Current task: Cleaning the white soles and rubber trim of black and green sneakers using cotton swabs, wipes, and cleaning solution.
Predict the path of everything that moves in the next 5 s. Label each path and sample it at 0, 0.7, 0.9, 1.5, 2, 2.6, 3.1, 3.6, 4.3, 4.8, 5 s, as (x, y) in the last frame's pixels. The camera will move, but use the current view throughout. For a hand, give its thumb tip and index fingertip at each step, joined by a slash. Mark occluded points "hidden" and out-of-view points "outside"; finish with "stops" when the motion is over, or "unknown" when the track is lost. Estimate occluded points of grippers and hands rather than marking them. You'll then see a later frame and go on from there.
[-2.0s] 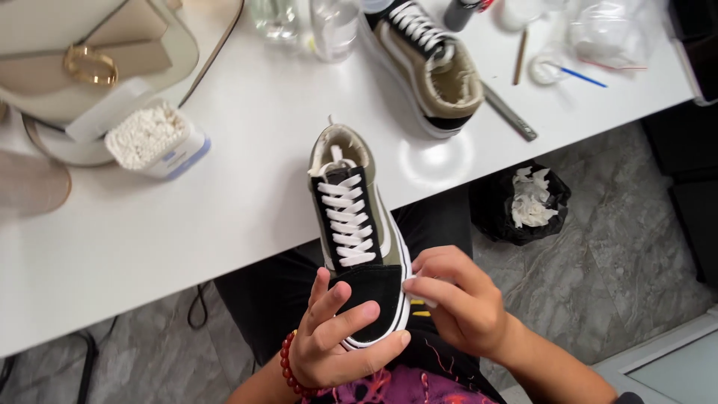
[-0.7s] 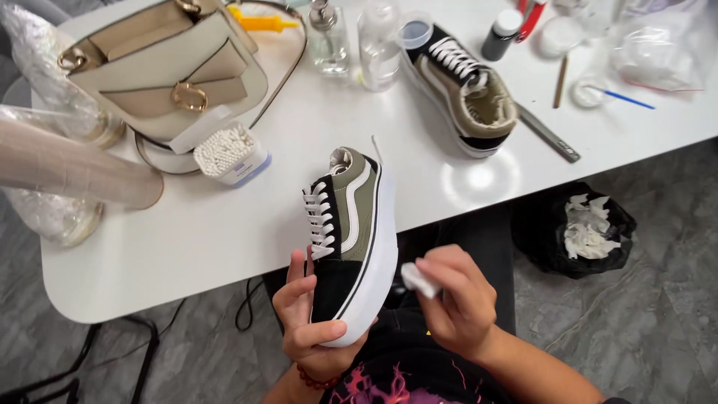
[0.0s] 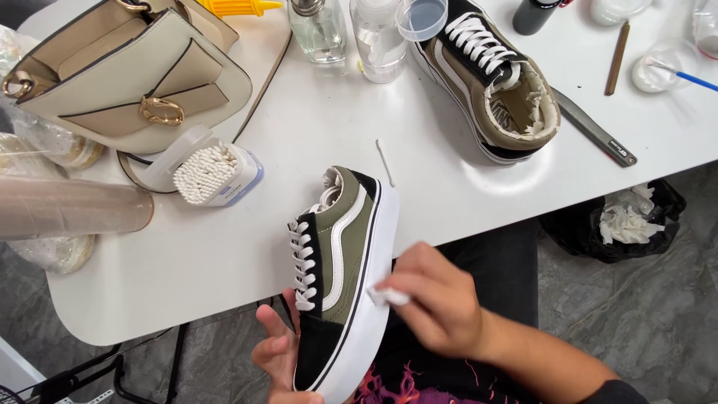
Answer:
green and black sneaker: (340, 277) (329, 280) (330, 276) (327, 273) (329, 277) (326, 281) (331, 279) (336, 272) stops
white wipe: (388, 296) (382, 301) (416, 276) (420, 241) (426, 257) (434, 277) (442, 275) (440, 236) (382, 220) (368, 264) (362, 282)
left hand: (327, 390)/(283, 372) (290, 365)/(275, 346) (338, 357)/(289, 371) (302, 381)/(258, 351) (348, 367)/(309, 393) (353, 394)/(333, 399) (348, 374)/(327, 397) (346, 358)/(311, 388) (339, 357)/(301, 384) (339, 357)/(291, 379) (316, 374)/(260, 358)
right hand: (391, 268)/(383, 257) (389, 286)/(377, 276) (412, 282)/(403, 271) (428, 232)/(411, 227) (436, 258)/(428, 247) (446, 284)/(448, 287) (480, 282)/(457, 273) (435, 249)/(445, 214) (390, 225)/(384, 219) (381, 247)/(376, 238) (377, 271)/(369, 264)

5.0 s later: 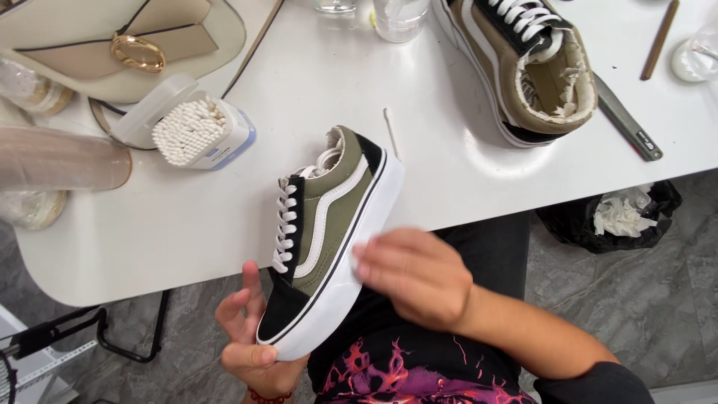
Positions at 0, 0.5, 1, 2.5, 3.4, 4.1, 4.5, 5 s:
green and black sneaker: (329, 240) (326, 246) (324, 251) (317, 249) (315, 224) stops
white wipe: (358, 260) (366, 240) (349, 292) (430, 243) (410, 348) (406, 314) (399, 342) (397, 357)
left hand: (302, 347)/(244, 327) (324, 338)/(280, 355) (328, 337)/(285, 356) (318, 314)/(290, 344) (402, 353)/(403, 316) (379, 325)/(370, 310) (395, 343)/(380, 327) (396, 344)/(377, 348)
right hand: (375, 250)/(367, 241) (372, 259)/(365, 254) (369, 274)/(361, 270) (439, 245)/(431, 211) (425, 335)/(413, 328) (439, 316)/(438, 288) (428, 339)/(426, 321) (417, 366)/(413, 365)

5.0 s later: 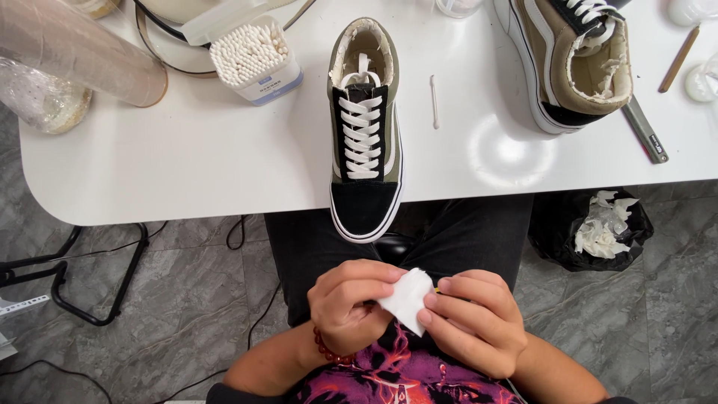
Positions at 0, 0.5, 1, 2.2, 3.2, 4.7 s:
white wipe: (407, 299) (402, 269) (437, 271) outside outside (492, 131)
left hand: (406, 289)/(391, 285) (397, 276)/(394, 252) (409, 278)/(404, 262) (291, 187)/(287, 177) (289, 187)/(287, 181) (373, 241)/(307, 192)
right hand: (424, 312)/(425, 304) (419, 296)/(428, 278) (443, 274)/(447, 259) outside outside (508, 122)/(503, 108)

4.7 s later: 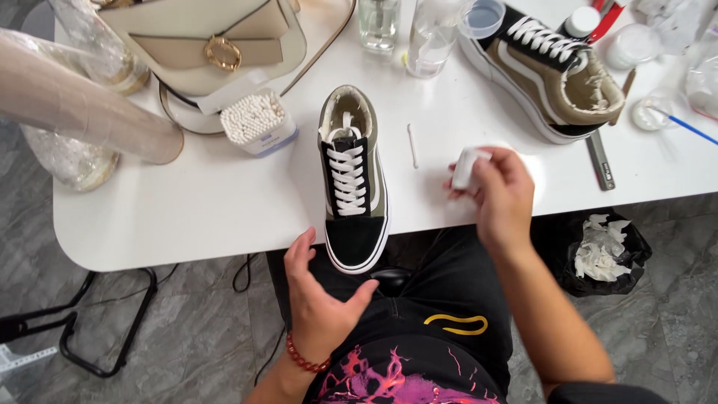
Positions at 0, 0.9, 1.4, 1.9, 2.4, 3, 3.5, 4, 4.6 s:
green and black sneaker: (351, 180) (359, 183) (354, 182) (353, 181) (354, 182) (347, 193) (349, 188) (349, 173) (349, 163)
white wipe: (468, 169) (428, 257) (436, 253) (400, 277) (397, 239) (418, 262) (407, 278) (425, 234) (415, 229)
left hand: (367, 275)/(305, 231) (374, 275)/(372, 281) (387, 275)/(390, 285) (381, 280)/(369, 289) (375, 284)/(354, 290) (385, 285)/(374, 292) (381, 294)/(375, 306) (374, 300)/(376, 305) (376, 309)/(377, 304)
right hand: (480, 161)/(475, 149) (426, 260)/(429, 247) (430, 252)/(439, 244) (411, 264)/(408, 252) (403, 251)/(394, 243) (425, 260)/(419, 255) (404, 274)/(410, 273) (422, 237)/(423, 230) (411, 239)/(409, 227)

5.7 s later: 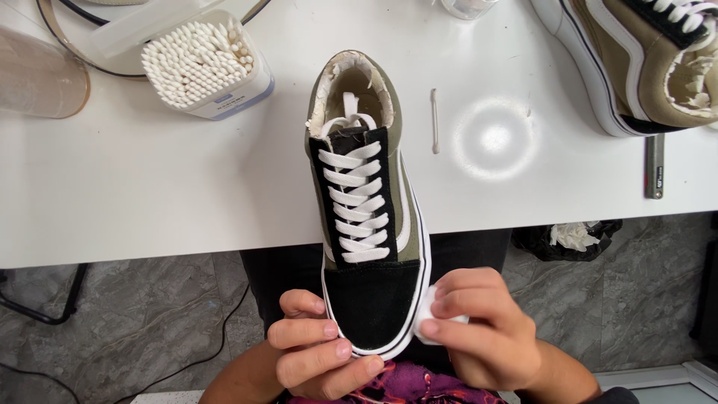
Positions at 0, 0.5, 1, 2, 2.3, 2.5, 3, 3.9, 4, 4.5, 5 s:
green and black sneaker: (366, 204) (367, 208) (372, 209) (371, 212) (384, 216) (380, 222) (383, 215) (388, 209) (385, 205) (363, 220) (397, 193)
white wipe: (433, 316) (462, 298) (432, 346) (419, 379) (401, 394) (447, 361) (439, 372) (432, 373) (415, 380) (463, 322) (481, 312)
left hand: (384, 358)/(383, 367) (379, 351)/(381, 373) (385, 356)/(390, 376) (398, 359)/(394, 382) (390, 364)/(380, 389) (387, 363)/(379, 390) (397, 363)/(390, 387) (395, 363)/(387, 376) (394, 358)/(385, 375) (400, 322)/(296, 285) (348, 270)/(387, 219)
right hand: (438, 312)/(432, 309) (472, 302)/(463, 276) (419, 338)/(421, 328) (416, 364)/(419, 364) (406, 367)/(413, 373) (431, 361)/(436, 369) (433, 358)/(434, 360) (429, 360)/(427, 356) (426, 368)/(422, 363) (479, 319)/(464, 307) (497, 311)/(486, 299)

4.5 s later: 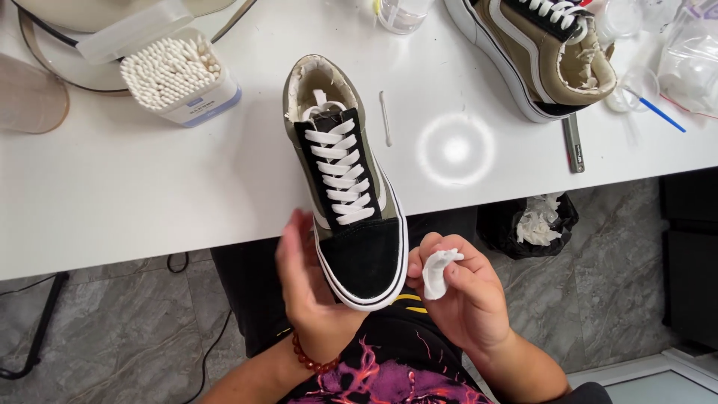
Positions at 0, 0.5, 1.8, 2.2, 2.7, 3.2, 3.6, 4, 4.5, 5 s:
green and black sneaker: (344, 182) (372, 167) (274, 181) (241, 191) (210, 207) (206, 212) (201, 226) (204, 248) (181, 229) (235, 225)
white wipe: (439, 272) (454, 263) (417, 336) (414, 330) (419, 318) (426, 306) (421, 313) (409, 317) (434, 286) (430, 278)
left hand: (384, 276)/(289, 238) (334, 235)/(366, 195) (343, 321)/(282, 232) (349, 325)/(274, 254) (350, 324)/(285, 266) (354, 315)/(295, 259) (351, 315)/(314, 266) (358, 318)/(336, 272) (341, 302)/(225, 282) (348, 296)/(282, 234)
right hand: (452, 267)/(438, 259) (467, 260)/(457, 251) (412, 326)/(420, 316) (404, 319)/(415, 309) (403, 311)/(416, 302) (411, 302)/(422, 293) (404, 307)/(417, 297) (396, 308)/(407, 298) (440, 289)/(430, 278) (428, 280)/(432, 263)

